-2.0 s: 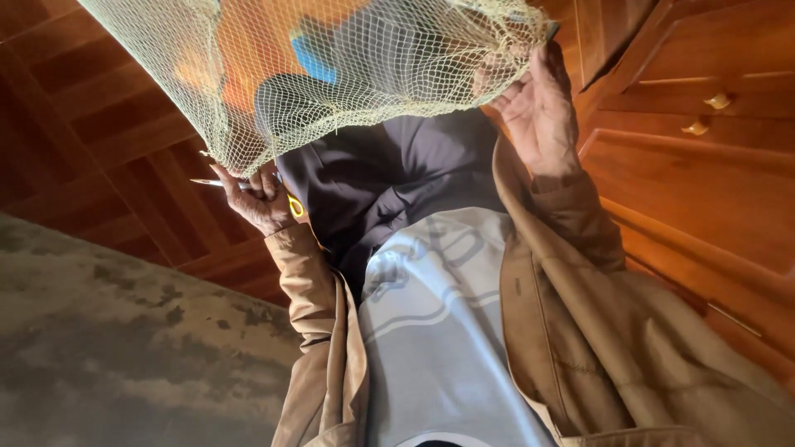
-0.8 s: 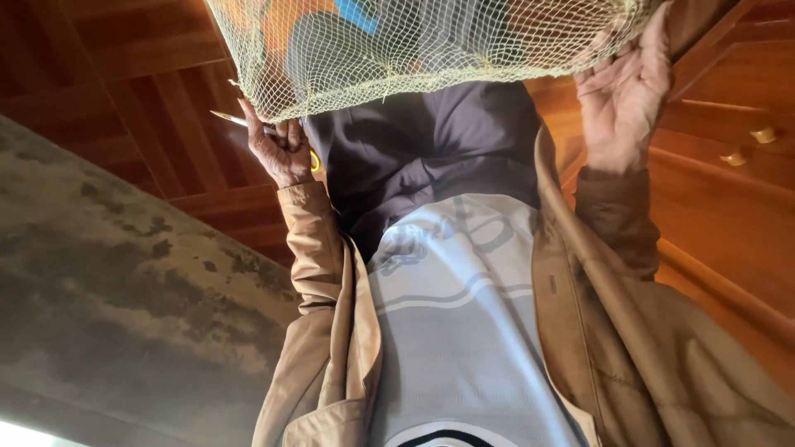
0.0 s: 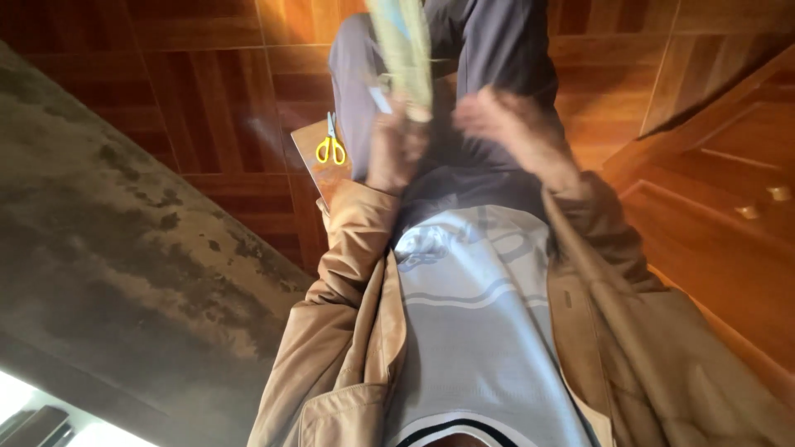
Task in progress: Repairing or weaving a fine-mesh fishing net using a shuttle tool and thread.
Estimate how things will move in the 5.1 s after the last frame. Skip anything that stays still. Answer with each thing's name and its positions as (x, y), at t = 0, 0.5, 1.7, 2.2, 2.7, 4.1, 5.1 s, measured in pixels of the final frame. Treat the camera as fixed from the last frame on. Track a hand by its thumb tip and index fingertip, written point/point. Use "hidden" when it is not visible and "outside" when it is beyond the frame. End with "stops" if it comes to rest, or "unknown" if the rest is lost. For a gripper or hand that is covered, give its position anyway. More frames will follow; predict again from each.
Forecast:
pale green fishing net: (402, 52) (446, 27) (546, 61) (494, 70) (487, 67) (456, 57) (418, 58)
slim white netting shuttle: (379, 97) (395, 85) (305, 49) (271, 93) (275, 100) (275, 103) (393, 95)
left hand: (399, 98)/(408, 106) (425, 86)/(431, 98) (318, 41)/(318, 23) (291, 81)/(296, 82) (293, 90)/(297, 86) (288, 91)/(296, 127) (416, 94)/(427, 104)
right hand: (481, 91)/(461, 102) (485, 82)/(483, 88) (784, 131)/outside (704, 89)/(700, 67) (688, 70)/(696, 56) (675, 62)/(671, 56) (499, 76)/(450, 97)

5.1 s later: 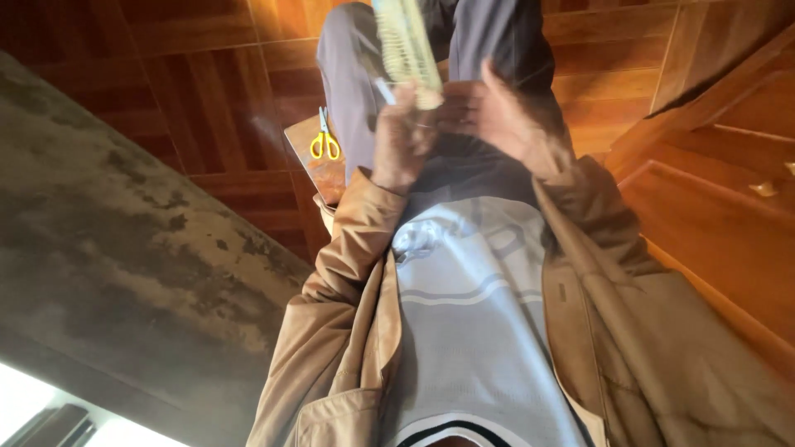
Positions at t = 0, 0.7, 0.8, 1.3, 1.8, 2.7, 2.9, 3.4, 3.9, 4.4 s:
pale green fishing net: (407, 50) (468, 46) (473, 50) (492, 49) (480, 52) (526, 53) (484, 36) (400, 53) (443, 43) (509, 56)
slim white netting shuttle: (384, 89) (361, 60) (360, 50) (363, 70) (324, 64) (302, 78) (308, 93) (373, 98) (386, 69) (394, 58)
left hand: (408, 87)/(419, 96) (376, 68)/(378, 54) (374, 71)/(375, 47) (377, 83)/(378, 75) (344, 59)/(356, 46) (310, 68)/(324, 50) (325, 78)/(342, 67) (403, 95)/(402, 101) (394, 78)/(401, 70) (406, 72)/(413, 57)
right hand: (491, 64)/(442, 89) (577, 80)/(568, 63) (594, 76)/(584, 55) (647, 66)/(632, 52) (656, 77)/(641, 73) (779, 85)/(779, 34) (710, 39)/(683, 24) (444, 53)/(403, 65) (488, 75)/(490, 63) (615, 103)/(627, 67)

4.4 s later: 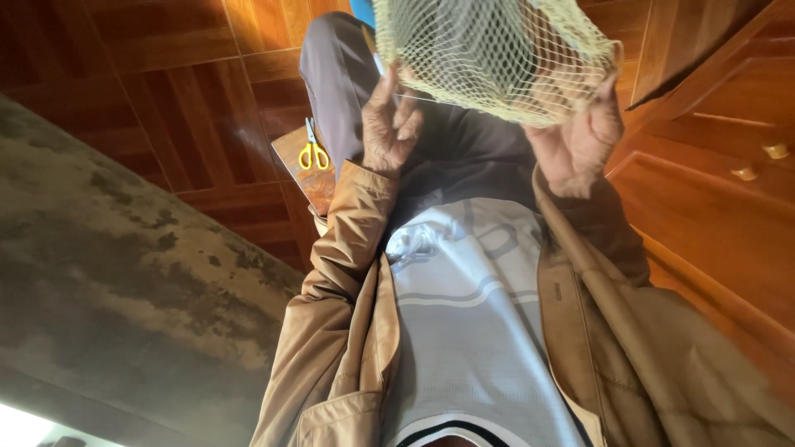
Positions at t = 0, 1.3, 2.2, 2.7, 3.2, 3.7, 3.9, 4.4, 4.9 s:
pale green fishing net: (491, 56) (479, 57) (386, 61) (416, 46) (440, 48) (439, 58) (438, 57) (388, 52) (400, 42)
slim white netting shuttle: (378, 62) (249, 88) (355, 92) (356, 90) (308, 78) (327, 102) (326, 106) (347, 106) (358, 102)
left hand: (390, 76)/(396, 60) (255, 80)/(273, 92) (379, 88)/(391, 81) (373, 87)/(385, 79) (338, 69)/(339, 64) (357, 99)/(356, 86) (352, 98)/(355, 94) (372, 95)/(376, 92) (389, 98)/(393, 89)
right hand: (597, 97)/(605, 61) (722, 69)/(714, 33) (441, 76)/(398, 95) (480, 79)/(473, 63) (551, 79)/(551, 61) (546, 68)/(543, 57) (548, 66)/(548, 56) (511, 61)/(473, 59) (452, 67)/(444, 63)

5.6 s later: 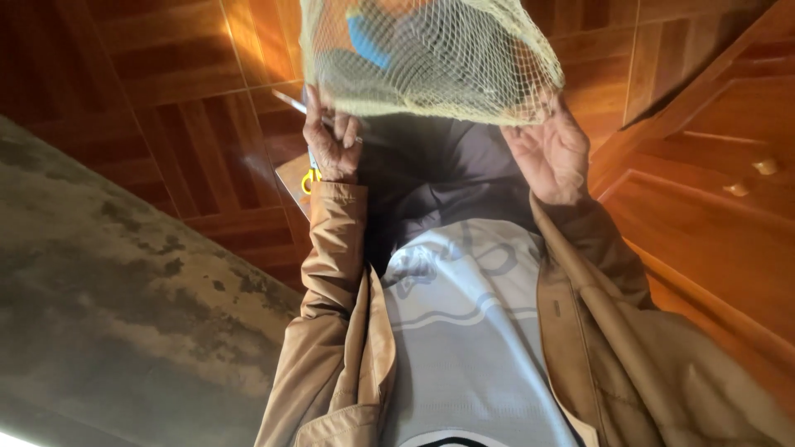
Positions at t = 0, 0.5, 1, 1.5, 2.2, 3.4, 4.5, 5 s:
pale green fishing net: (429, 62) (417, 45) (423, 83) (368, 85) (389, 89) (458, 84) (393, 86) (429, 79)
slim white netting shuttle: (296, 104) (287, 138) (281, 162) (293, 152) (346, 137) (287, 114) (370, 134) (372, 117)
left hand: (306, 88)/(320, 98) (293, 120)/(309, 122) (289, 142)/(302, 129) (313, 137)/(320, 132) (365, 132)/(376, 124) (297, 103)/(305, 131) (399, 125)/(402, 134) (402, 114)/(398, 125)
right hand: (558, 103)/(551, 87) (569, 84)/(561, 77) (576, 75)/(559, 63) (524, 75)/(494, 61) (446, 104)/(419, 105) (627, 112)/(629, 78) (431, 113)/(424, 113) (484, 105)/(478, 90)

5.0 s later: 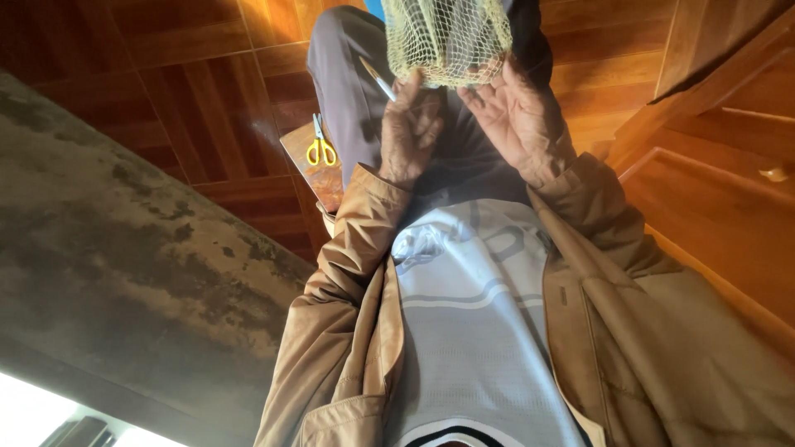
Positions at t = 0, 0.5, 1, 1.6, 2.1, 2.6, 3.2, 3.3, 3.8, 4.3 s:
pale green fishing net: (447, 42) (444, 46) (442, 51) (427, 47) (427, 51) (478, 43) (459, 34) (460, 31) (391, 44) (393, 55)
slim white netting shuttle: (384, 84) (367, 79) (371, 84) (358, 91) (354, 93) (270, 140) (309, 163) (316, 167) (346, 184) (346, 184)
left hand: (416, 81)/(411, 93) (390, 89)/(396, 59) (391, 86)/(400, 68) (384, 95)/(393, 69) (382, 96)/(390, 72) (289, 143)/(300, 140) (343, 164)/(344, 164) (347, 166)/(346, 163) (323, 165)/(313, 157) (326, 162)/(320, 155)
right hand: (506, 73)/(501, 56) (523, 62)/(515, 60) (515, 72)/(512, 65) (500, 76)/(502, 72) (491, 79)/(492, 74) (517, 59)/(498, 38) (503, 13)/(497, 4) (503, 12)/outside (442, 56)/(422, 52) (428, 62)/(418, 58)

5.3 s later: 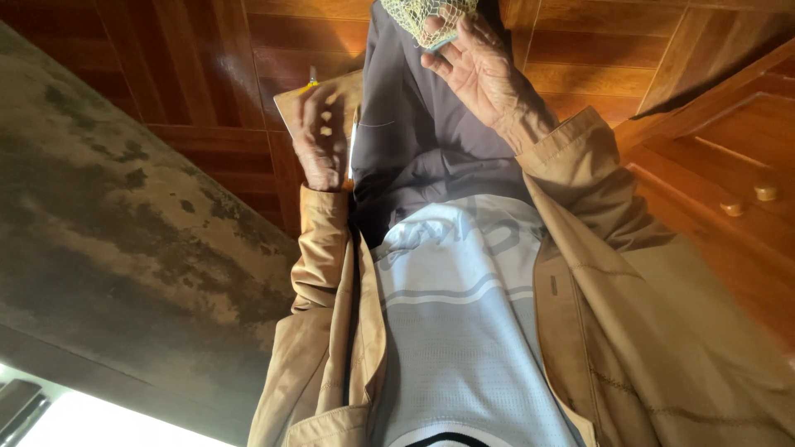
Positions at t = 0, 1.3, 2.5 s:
pale green fishing net: (429, 20) (438, 14) outside
yellow-handled scissors: (311, 83) (329, 59) (329, 59)
left hand: (344, 103)/(339, 88) (366, 116)/(368, 109) (345, 147)/(339, 139)
right hand: (460, 26)/(462, 28) (467, 0)/outside outside

